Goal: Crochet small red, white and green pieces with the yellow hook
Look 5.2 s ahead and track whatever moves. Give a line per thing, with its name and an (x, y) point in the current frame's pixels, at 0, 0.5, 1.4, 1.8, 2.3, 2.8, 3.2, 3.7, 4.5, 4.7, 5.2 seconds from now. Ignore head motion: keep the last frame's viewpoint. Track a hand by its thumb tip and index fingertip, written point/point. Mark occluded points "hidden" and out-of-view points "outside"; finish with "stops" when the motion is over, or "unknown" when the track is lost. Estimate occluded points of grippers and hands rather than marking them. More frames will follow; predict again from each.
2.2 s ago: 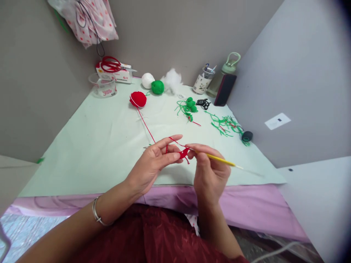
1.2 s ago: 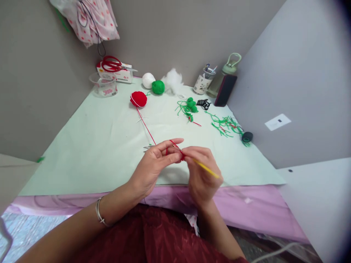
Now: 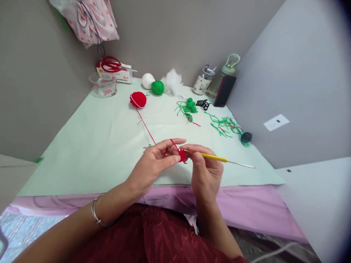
yellow crochet hook: (213, 157) (215, 152) (215, 168) (214, 172) (213, 172) (210, 171) (213, 171) (216, 162) (211, 156) stops
small red crochet piece: (183, 156) (177, 152) (179, 154) (179, 155) (178, 154) (178, 155) (174, 153) (175, 153) (177, 153) (178, 155) (181, 156)
left hand: (184, 155)/(184, 141) (179, 149)/(180, 139) (180, 152)/(177, 137) (180, 153)/(177, 137) (179, 153)/(176, 138) (178, 155)/(176, 136) (178, 151)/(178, 138) (178, 153)/(176, 135) (181, 155)/(179, 135) (182, 156)/(175, 133) (181, 157)/(174, 131)
right hand: (195, 151)/(188, 150) (202, 149)/(194, 150) (196, 160)/(188, 156) (193, 162)/(186, 158) (193, 161)/(186, 159) (188, 161)/(183, 157) (192, 160)/(184, 156) (200, 157)/(193, 155) (201, 152)/(194, 153) (201, 152)/(195, 153) (197, 153)/(189, 152)

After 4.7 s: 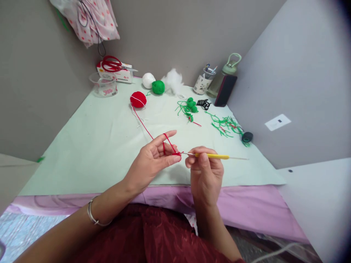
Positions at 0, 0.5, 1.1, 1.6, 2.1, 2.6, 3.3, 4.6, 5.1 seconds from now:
yellow crochet hook: (213, 156) (213, 158) (216, 172) (208, 185) (187, 190) (211, 162) (211, 151) (177, 142) (181, 145)
small red crochet piece: (178, 155) (182, 156) (179, 156) (176, 156) (179, 157) (179, 156) (180, 158) (153, 143) (156, 146)
left hand: (182, 156)/(176, 132) (182, 157)/(174, 131) (180, 155)/(175, 134) (179, 156)/(176, 135) (182, 157)/(178, 137) (182, 156)/(181, 137) (186, 161)/(187, 146) (158, 138)/(156, 140) (160, 141)/(155, 143)
right hand: (202, 152)/(196, 153) (197, 153)/(190, 152) (194, 163)/(186, 160) (186, 168)/(180, 163) (180, 166)/(175, 162) (193, 156)/(188, 153) (202, 150)/(194, 152) unknown

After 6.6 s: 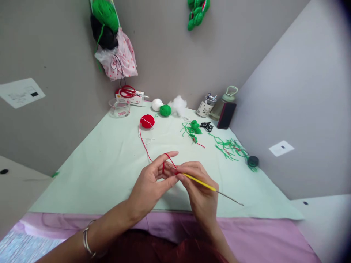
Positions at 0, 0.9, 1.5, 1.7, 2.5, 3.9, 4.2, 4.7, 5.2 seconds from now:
yellow crochet hook: (200, 183) (178, 141) (176, 143) (174, 148) (171, 136) (160, 129) (159, 130) stops
small red crochet piece: (175, 174) (168, 144) (166, 144) (167, 146) (161, 138) (166, 137) (165, 141) (167, 138) (168, 139)
left hand: (184, 176)/(178, 156) (170, 137)/(167, 140) (171, 137)/(167, 142) (171, 134)/(166, 144) (165, 130)/(162, 141) (170, 134)/(160, 137) (169, 138)/(169, 141) stops
right hand: (179, 173)/(177, 170) (171, 151)/(174, 152) (180, 133)/(181, 143) (178, 134)/(178, 146) (175, 134)/(174, 147) (179, 127)/(178, 136) (175, 131)/(172, 135) (169, 138)/(165, 140) (168, 136)/(169, 135)

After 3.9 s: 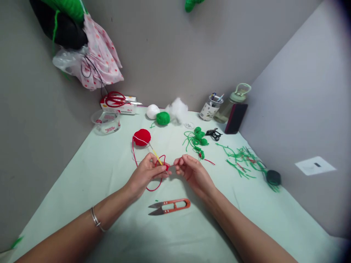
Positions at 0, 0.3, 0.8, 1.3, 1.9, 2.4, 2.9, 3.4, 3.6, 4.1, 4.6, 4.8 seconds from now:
yellow crochet hook: (157, 157) (155, 156) (155, 156) (154, 158) (153, 158) (153, 159) (155, 161) (156, 164) (154, 163) stops
left hand: (171, 166)/(158, 166) (169, 168)/(170, 170) (170, 168)/(167, 169) (171, 170)/(167, 170) (170, 169)/(165, 170) (169, 169)/(166, 167) (168, 171)/(170, 167) (171, 168)/(170, 171) (170, 167)/(170, 169) (170, 167)/(169, 173) stops
right hand: (182, 155)/(182, 165) (177, 159)/(173, 165) (170, 172)/(165, 173) (168, 167)/(170, 163) (168, 172)/(166, 161) (168, 169)/(168, 160) (168, 168)/(170, 160) (172, 168)/(169, 163) (173, 168)/(169, 169) (172, 170)/(170, 174) (174, 166)/(171, 168) (168, 173)/(168, 166)

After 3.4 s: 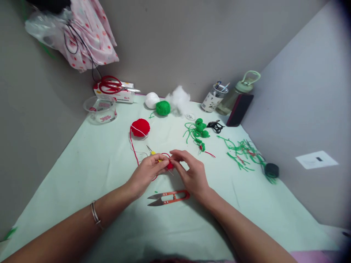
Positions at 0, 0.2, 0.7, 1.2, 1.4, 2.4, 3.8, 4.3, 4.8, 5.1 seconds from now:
yellow crochet hook: (155, 156) (153, 155) (153, 157) (150, 155) (151, 156) (149, 151) (154, 152) (144, 149) stops
small red crochet piece: (170, 165) (169, 165) (167, 166) (166, 163) (167, 163) (166, 163) (166, 169) (160, 159) (158, 157) (160, 160)
orange thread snips: (169, 198) (169, 198) (169, 198) (169, 198) (169, 198) (169, 198) (169, 198) (166, 198) (174, 164) (174, 163)
left hand: (171, 160)/(170, 163) (170, 159)/(170, 161) (170, 159)/(169, 165) (169, 156)/(166, 162) (170, 158)/(167, 163) (167, 154)/(167, 159) (169, 171)/(166, 161) (163, 155)/(154, 151) (162, 153)/(153, 150) (163, 156)/(154, 152)
right hand: (173, 160)/(169, 155) (174, 160)/(170, 161) (173, 162)/(170, 166) (175, 158)/(171, 160) (169, 166)/(168, 158) (174, 156)/(176, 160) (177, 155)/(180, 158) (170, 198)/(172, 183) (177, 165)/(175, 174) (172, 165)/(175, 174)

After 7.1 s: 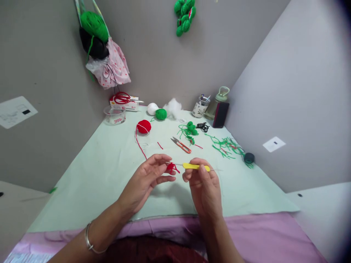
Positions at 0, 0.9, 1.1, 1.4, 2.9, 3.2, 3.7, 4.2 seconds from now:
yellow crochet hook: (196, 167) (191, 175) (190, 180) (209, 171) (201, 183) (200, 171) (202, 176) (214, 172)
small red crochet piece: (171, 169) (175, 171) (173, 174) (197, 172) (183, 172) (183, 172) (181, 172) (201, 177)
left hand: (171, 165)/(170, 162) (178, 172)/(169, 164) (180, 178)/(171, 168) (147, 154)/(143, 150) (189, 173)/(186, 161) (187, 170)/(184, 160) (183, 169)/(182, 158) (171, 170)/(169, 168)
right hand: (200, 164)/(192, 164) (181, 172)/(181, 169) (173, 176)/(173, 174) (195, 167)/(197, 167) (186, 174)/(186, 170) (184, 169)/(185, 166) (187, 171)/(185, 168) (206, 172)/(203, 171)

